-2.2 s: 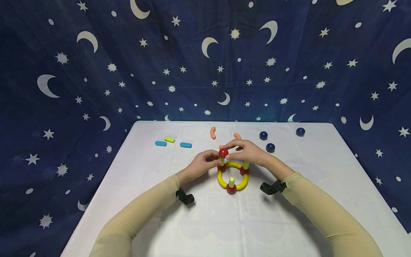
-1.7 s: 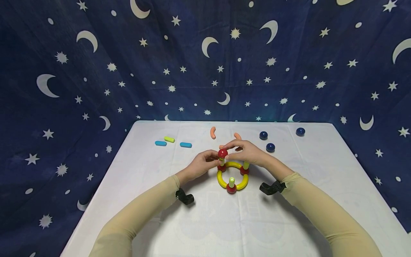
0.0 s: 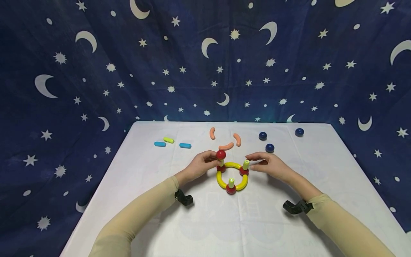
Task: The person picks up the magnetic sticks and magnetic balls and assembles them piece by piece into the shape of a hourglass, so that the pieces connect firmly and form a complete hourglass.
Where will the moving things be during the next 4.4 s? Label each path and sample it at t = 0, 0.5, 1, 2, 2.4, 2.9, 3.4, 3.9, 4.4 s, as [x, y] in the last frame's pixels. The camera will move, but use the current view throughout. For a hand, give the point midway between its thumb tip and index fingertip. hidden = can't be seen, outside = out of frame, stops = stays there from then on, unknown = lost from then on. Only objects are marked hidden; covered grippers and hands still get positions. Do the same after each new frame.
red magnetic ball: [221, 155] [221, 155] [221, 155] [221, 155] [222, 154] [223, 155] [229, 157] [232, 158] [234, 159]
left hand: [223, 161] [223, 162] [223, 162] [223, 162] [223, 162] [224, 162] [228, 162] [229, 163] [231, 163]
right hand: [250, 163] [250, 164] [250, 165] [248, 166] [246, 166] [243, 165] [241, 164] stops

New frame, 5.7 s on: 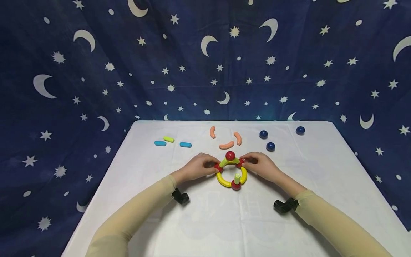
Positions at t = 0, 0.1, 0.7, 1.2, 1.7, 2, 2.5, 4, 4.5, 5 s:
red magnetic ball: [230, 156] [229, 155] [226, 156] [230, 159] [229, 159] [229, 159] [230, 160] [237, 161] stops
left hand: [221, 169] [220, 169] [219, 176] [227, 180] [227, 163] [231, 163] [232, 163] [237, 164] [236, 164] [233, 166]
right hand: [243, 163] [242, 161] [233, 157] [237, 154] [253, 160] [251, 167] [245, 167] stops

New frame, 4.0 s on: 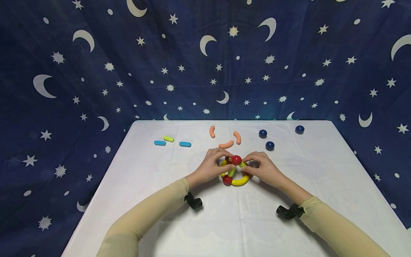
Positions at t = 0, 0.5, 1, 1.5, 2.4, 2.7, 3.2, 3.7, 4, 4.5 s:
left hand: [236, 163] [235, 163] [232, 166] [225, 176] [226, 157] [220, 157] [190, 149] [160, 141] [159, 141] [161, 146]
right hand: [243, 166] [241, 166] [243, 168] [247, 171] [239, 186] [248, 170] [246, 171] stops

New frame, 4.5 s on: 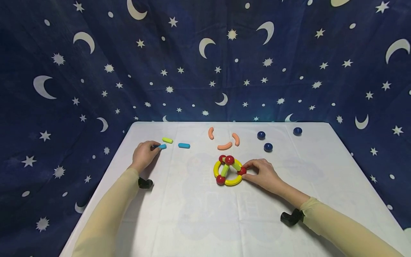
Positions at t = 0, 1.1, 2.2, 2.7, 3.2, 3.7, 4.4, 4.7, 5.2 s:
light blue magnetic stick: [161, 147] [198, 149] [222, 152] [224, 152] [224, 153] [224, 153] [227, 148] [231, 149] [231, 149]
left hand: [160, 147] [199, 151] [225, 153] [226, 154] [226, 156] [222, 180] [215, 166] [215, 162] [222, 182]
right hand: [244, 173] [244, 173] [244, 173] [244, 173] [244, 173] [243, 171] [239, 183] [233, 189] [242, 165]

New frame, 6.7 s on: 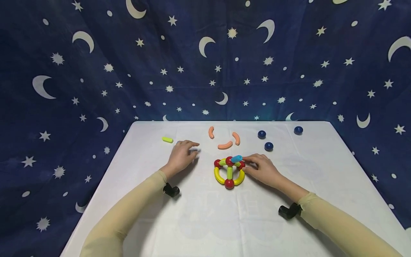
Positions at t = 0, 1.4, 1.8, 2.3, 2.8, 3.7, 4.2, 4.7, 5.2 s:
light blue magnetic stick: hidden [200, 144] [218, 151] [223, 153] stops
left hand: [199, 149] [202, 146] [220, 153] [226, 155] stops
right hand: [244, 164] [244, 165] [244, 165] [244, 165] [244, 166] [243, 163] [251, 157] [277, 143] [274, 146]

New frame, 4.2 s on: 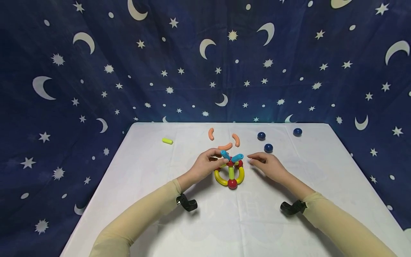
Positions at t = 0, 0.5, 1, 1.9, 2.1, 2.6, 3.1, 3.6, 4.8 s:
dark blue magnetic ball: [268, 148] [268, 148] [268, 148] [269, 147] [264, 140] [234, 135] [224, 141] stops
right hand: [251, 159] [277, 145] [273, 147] [272, 146] [268, 140] [239, 134] [228, 139] [226, 142] [241, 156]

